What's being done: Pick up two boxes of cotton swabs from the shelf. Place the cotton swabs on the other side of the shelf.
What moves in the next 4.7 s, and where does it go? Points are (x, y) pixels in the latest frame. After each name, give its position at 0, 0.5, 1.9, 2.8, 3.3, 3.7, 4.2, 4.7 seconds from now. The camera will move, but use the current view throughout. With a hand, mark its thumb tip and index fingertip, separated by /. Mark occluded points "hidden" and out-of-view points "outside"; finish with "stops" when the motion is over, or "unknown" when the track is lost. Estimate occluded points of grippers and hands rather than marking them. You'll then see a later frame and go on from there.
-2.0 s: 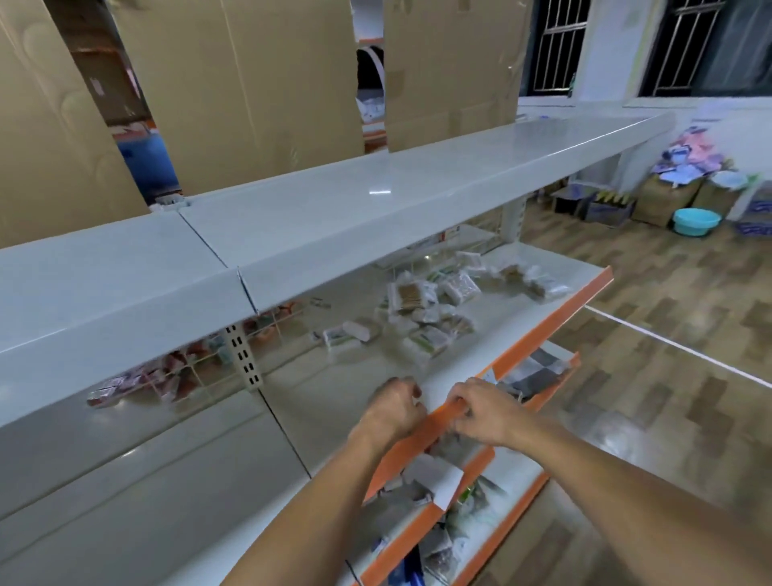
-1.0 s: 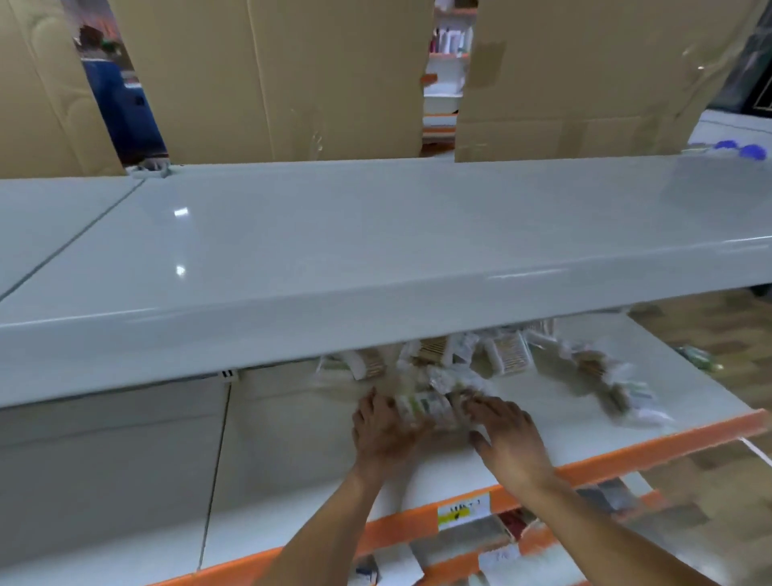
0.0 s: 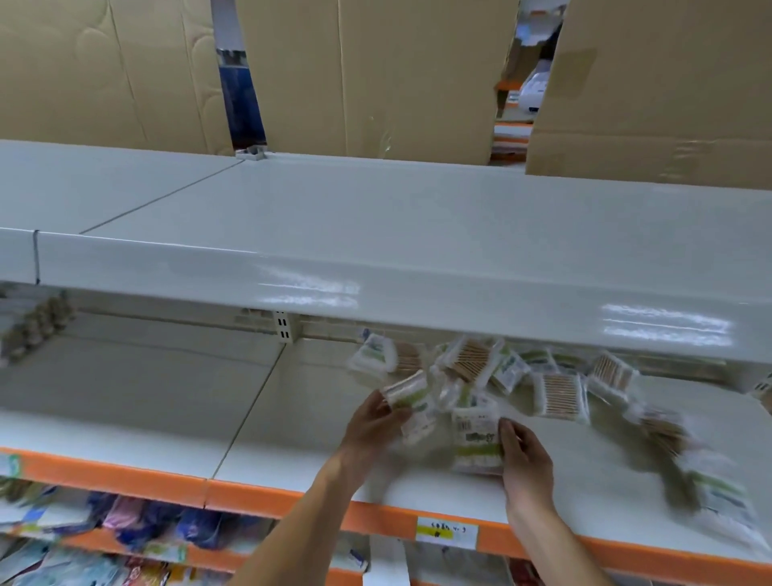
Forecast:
cotton swab pack with green label: (410, 405) (400, 402) (218, 401) outside outside outside outside hidden
cotton swab pack with green label: (476, 437) (472, 424) (306, 405) (79, 407) (12, 372) outside outside outside
left hand: (409, 417)/(407, 395) (395, 410)/(392, 403) (202, 398)/(198, 394) outside outside outside outside outside
right hand: (502, 420)/(495, 421) (473, 448)/(480, 419) (302, 403)/(306, 388) (71, 408)/(89, 392) (14, 370)/(27, 354) outside/(1, 351) outside outside

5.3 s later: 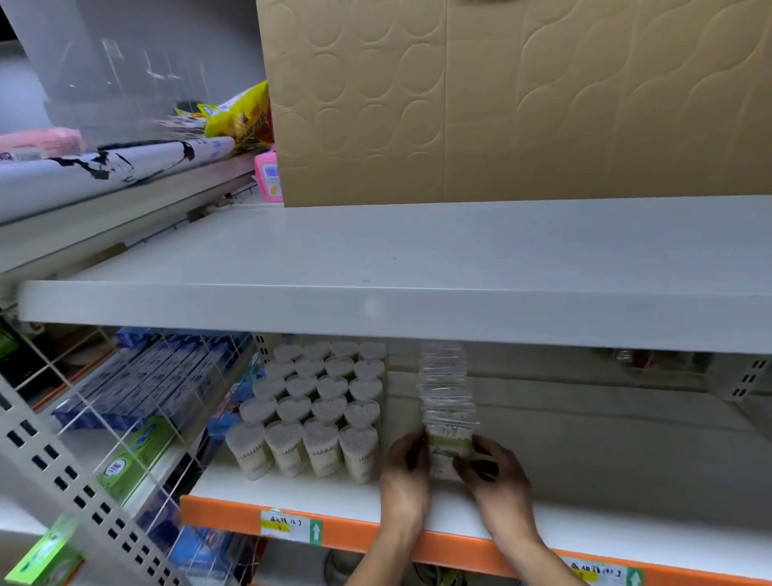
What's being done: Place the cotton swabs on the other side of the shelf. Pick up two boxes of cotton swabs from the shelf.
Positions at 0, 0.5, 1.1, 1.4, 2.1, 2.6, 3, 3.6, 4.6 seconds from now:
left hand: (423, 445)/(430, 429) (417, 466)/(417, 443) (460, 485)/(458, 476) (576, 502)/(561, 489) outside outside outside outside outside
right hand: (458, 463)/(470, 441) (467, 458)/(479, 443) (571, 495)/(562, 472) (694, 564)/(687, 530) outside outside outside outside outside

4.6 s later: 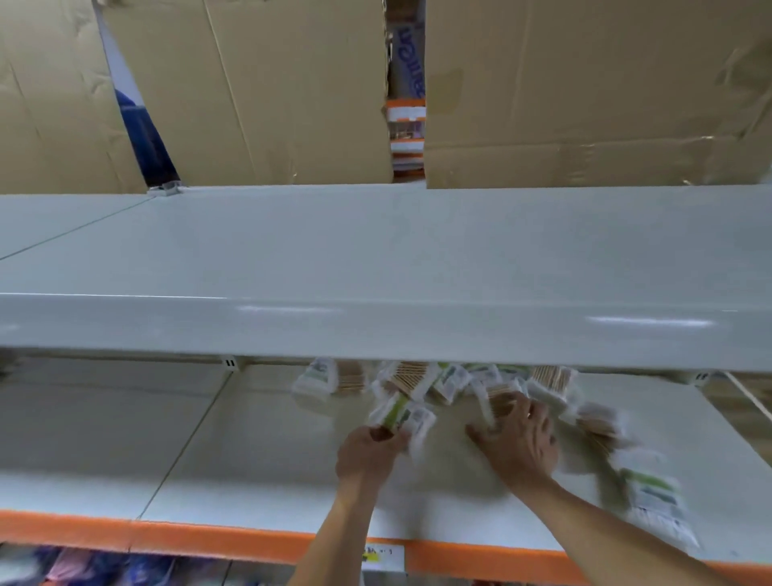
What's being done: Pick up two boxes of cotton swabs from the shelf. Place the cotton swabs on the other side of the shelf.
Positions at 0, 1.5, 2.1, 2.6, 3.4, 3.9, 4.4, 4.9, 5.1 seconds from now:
cotton swab pack with green label: (402, 419) (405, 439) (370, 442) (239, 449) (4, 483) outside (1, 404) (39, 366) (51, 356)
cotton swab pack with green label: (501, 401) (468, 451) (426, 447) (325, 446) (112, 470) (43, 445) (37, 397) (52, 383) (57, 378)
left hand: (410, 425)/(402, 446) (393, 456)/(389, 440) (358, 470)/(348, 453) (220, 479)/(207, 464) outside outside outside outside/(5, 371) (9, 373)/(22, 360)
right hand: (467, 427)/(519, 394) (464, 458)/(476, 438) (413, 466)/(424, 451) (313, 468)/(323, 447) (102, 496)/(119, 462) (28, 468)/(49, 447) (28, 415)/(44, 400) (42, 401)/(52, 384) (44, 395)/(60, 377)

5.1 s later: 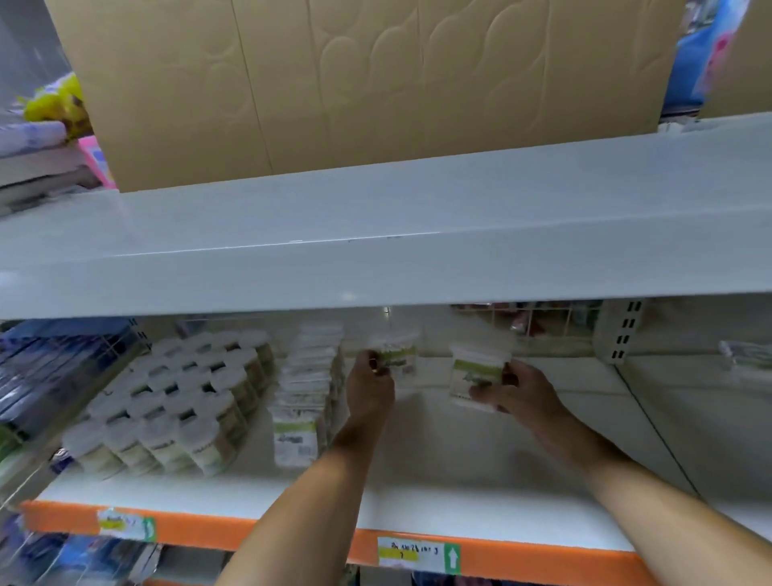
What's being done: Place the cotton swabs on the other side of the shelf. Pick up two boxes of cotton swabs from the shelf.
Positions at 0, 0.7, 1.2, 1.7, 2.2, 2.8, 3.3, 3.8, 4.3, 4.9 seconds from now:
cotton swab pack with green label: (478, 376) (433, 360) (392, 354) stops
left hand: (380, 373)/(381, 358) (395, 353)/(372, 337) (380, 377)/(368, 361) (373, 409)/(376, 387) (398, 424)/(406, 411) (579, 445)/(583, 435) outside outside outside outside
right hand: (473, 396)/(478, 374) (430, 381)/(447, 355) (395, 366)/(407, 347) (393, 368)/(423, 349) (465, 415)/(468, 400) (659, 507)/(636, 467) outside outside outside outside

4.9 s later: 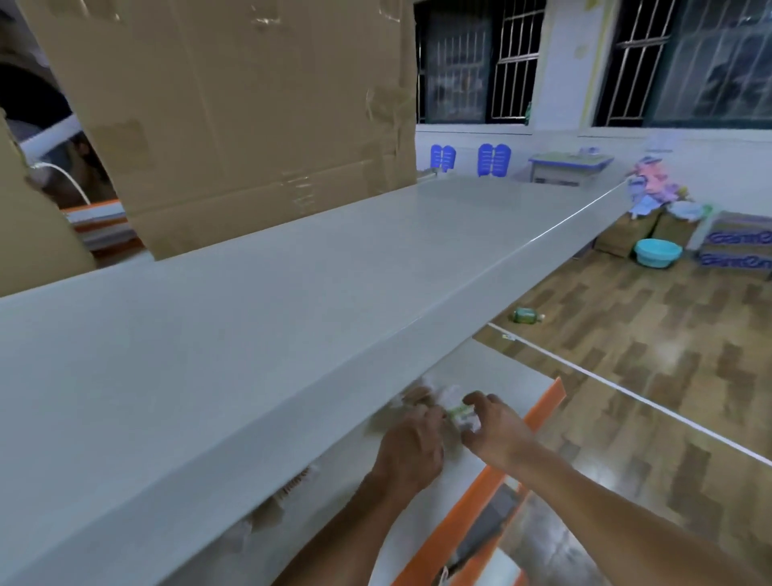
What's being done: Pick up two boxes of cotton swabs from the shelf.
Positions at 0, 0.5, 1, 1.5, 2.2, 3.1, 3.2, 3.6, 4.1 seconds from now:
cotton swab pack with green label: (444, 398) (438, 396) (415, 412) (411, 432) (410, 465) (347, 510) (334, 530) outside outside
cotton swab pack with green label: (462, 414) (463, 414) (471, 426) (474, 425) (472, 430) (425, 441) (412, 448) (350, 517) outside
left hand: (435, 432)/(442, 411) (443, 420)/(445, 385) (426, 418)/(422, 397) (412, 433)/(398, 417) (413, 449)/(408, 425) (367, 499)/(337, 510) (353, 519)/(322, 539) outside outside
right hand: (465, 431)/(466, 402) (460, 421)/(474, 400) (466, 429)/(469, 414) (469, 428)/(467, 409) (470, 429)/(463, 414) (422, 448)/(410, 425) (411, 459)/(402, 437) (347, 532)/(336, 510) outside

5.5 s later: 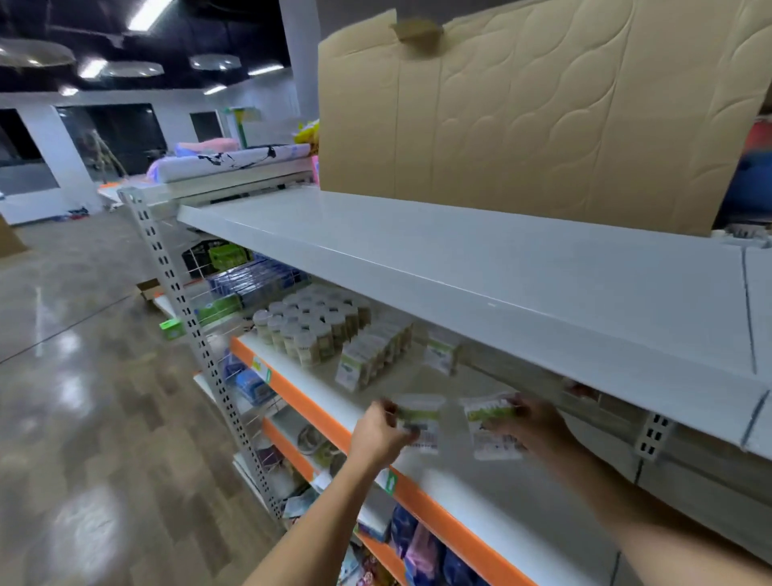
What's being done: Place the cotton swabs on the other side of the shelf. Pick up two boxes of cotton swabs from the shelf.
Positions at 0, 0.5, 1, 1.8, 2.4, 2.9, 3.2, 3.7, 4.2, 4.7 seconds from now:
cotton swab pack with green label: (419, 423) (424, 378) (427, 361) hidden hidden hidden hidden hidden hidden hidden
cotton swab pack with green label: (493, 426) (476, 388) (451, 381) (427, 367) (427, 364) (427, 364) (427, 364) (427, 364) hidden hidden
left hand: (420, 428)/(398, 413) (420, 382)/(413, 372) (424, 346)/(420, 331) (409, 356)/(411, 348) (399, 381)/(408, 370) (454, 419)/(467, 420) (535, 486)/(555, 481) outside outside outside
right hand: (488, 429)/(493, 413) (465, 387)/(474, 380) (446, 373)/(455, 374) (421, 367)/(430, 362) (429, 363)/(458, 365) (483, 448)/(494, 435) (545, 522)/(567, 510) outside outside unknown

